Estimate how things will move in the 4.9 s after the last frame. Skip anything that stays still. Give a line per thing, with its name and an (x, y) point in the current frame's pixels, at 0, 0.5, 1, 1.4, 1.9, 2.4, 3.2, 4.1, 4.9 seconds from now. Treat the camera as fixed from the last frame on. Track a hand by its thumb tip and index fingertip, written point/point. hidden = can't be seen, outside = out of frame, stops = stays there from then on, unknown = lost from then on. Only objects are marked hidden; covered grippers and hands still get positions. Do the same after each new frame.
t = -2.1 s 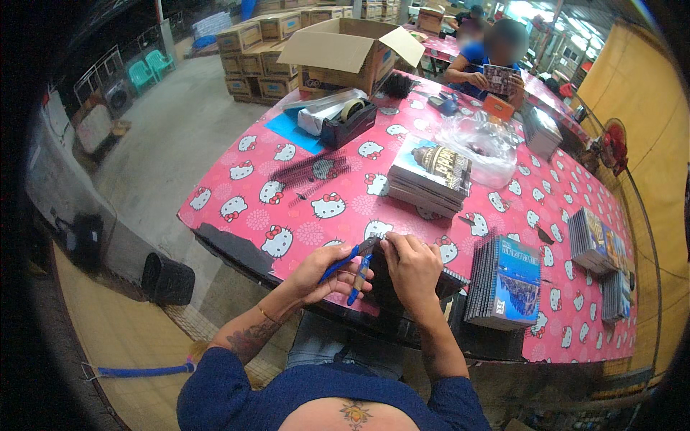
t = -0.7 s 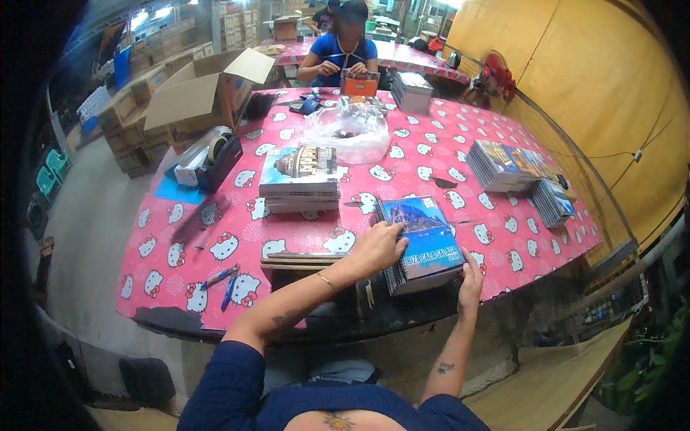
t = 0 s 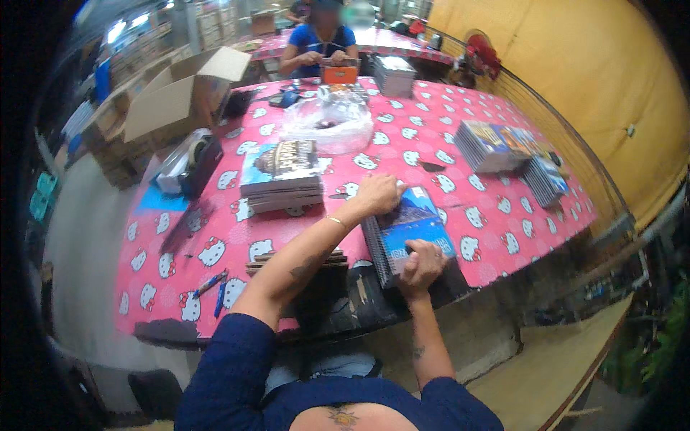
notebook with domed building cover: (280, 164) (286, 166) (310, 220) (314, 241) (310, 249) (283, 265) (273, 263) (293, 262) (301, 265)
dark slotted book holder: (313, 283) (289, 277) (271, 300) stops
white cover sheet: hidden hidden (274, 169) (274, 169) (274, 169) (274, 169) (274, 169) (287, 254) hidden
left hand: (405, 186)/(392, 183) (283, 189)/(290, 176) (298, 192)/(302, 179) (312, 227)/(315, 209) (301, 250)/(304, 232) (268, 273)/(232, 257) (222, 254)/(222, 254) (305, 253)/(303, 222) (213, 224)/(209, 215)
right hand: (414, 253)/(413, 243) (306, 277)/(309, 254) (338, 237)/(351, 213) (333, 259)/(337, 241) (325, 265)/(335, 238) (314, 269)/(350, 231) (328, 261)/(330, 251) (319, 272)/(337, 242) (330, 269)/(345, 241)

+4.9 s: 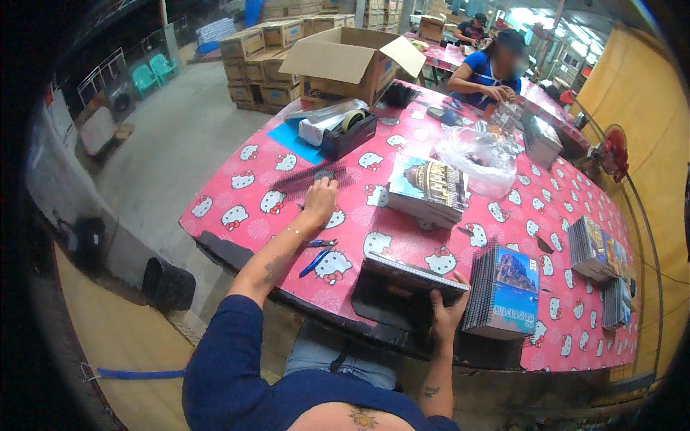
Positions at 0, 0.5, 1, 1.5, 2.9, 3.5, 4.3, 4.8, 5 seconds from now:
notebook with domed building cover: (415, 276) (419, 277) (419, 279) (417, 277) (413, 274) (422, 278) (395, 268) (393, 264) (393, 262)
black spiral binding coil: (315, 182) (357, 258) (364, 253) (375, 252) (372, 243) (373, 245) (391, 257) stops
left hand: (340, 191)/(340, 182) (359, 260)/(361, 250) (363, 259)/(364, 249) (376, 260)/(376, 249) (403, 281)/(407, 236) (403, 312)/(421, 274) (405, 313)/(426, 276) (418, 312)/(434, 270) (421, 312)/(437, 271)
right hand: (433, 291)/(457, 275) (392, 272)/(403, 252) (381, 259)/(385, 255) (399, 266)/(399, 256) (417, 274)/(415, 260) (434, 290)/(461, 264) (421, 290)/(421, 278) stops

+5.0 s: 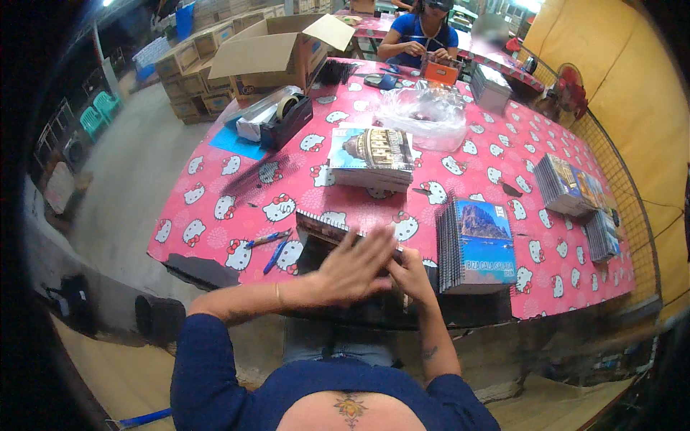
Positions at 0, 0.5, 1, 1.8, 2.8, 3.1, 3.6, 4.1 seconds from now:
blue-handled pliers: (274, 245) (288, 241) (314, 256) (284, 231) (281, 242) stops
notebook with domed building cover: (347, 239) (385, 256) (383, 250) (484, 204) (486, 242) stops
dark slotted book holder: (334, 269) (334, 269) (334, 269) (334, 269) (368, 264) (365, 261) (359, 260) (355, 268)
black spiral binding coil: (345, 230) (386, 244) (384, 239) (529, 200) (459, 241) stops
left hand: (388, 284)/(391, 238) (298, 241)/(292, 225) (309, 239)/(326, 246) (290, 227)/(289, 212) (361, 169)/(368, 157) (364, 162)/(368, 156) stops
right hand: (379, 256)/(375, 247) (342, 279)/(344, 258) (351, 227)/(355, 217) (516, 218)/(523, 207) (399, 254)/(404, 237) (389, 254)/(389, 243) stops

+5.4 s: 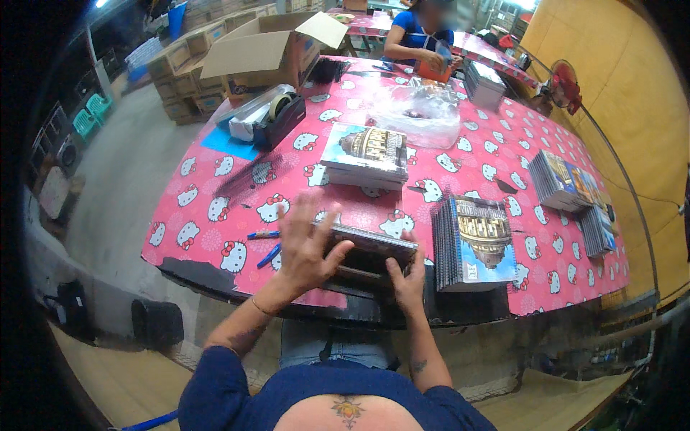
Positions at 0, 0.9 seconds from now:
left hand: (343, 240)/(327, 203) (270, 178)/(267, 173)
right hand: (386, 259)/(411, 232) (324, 247)/(328, 214)

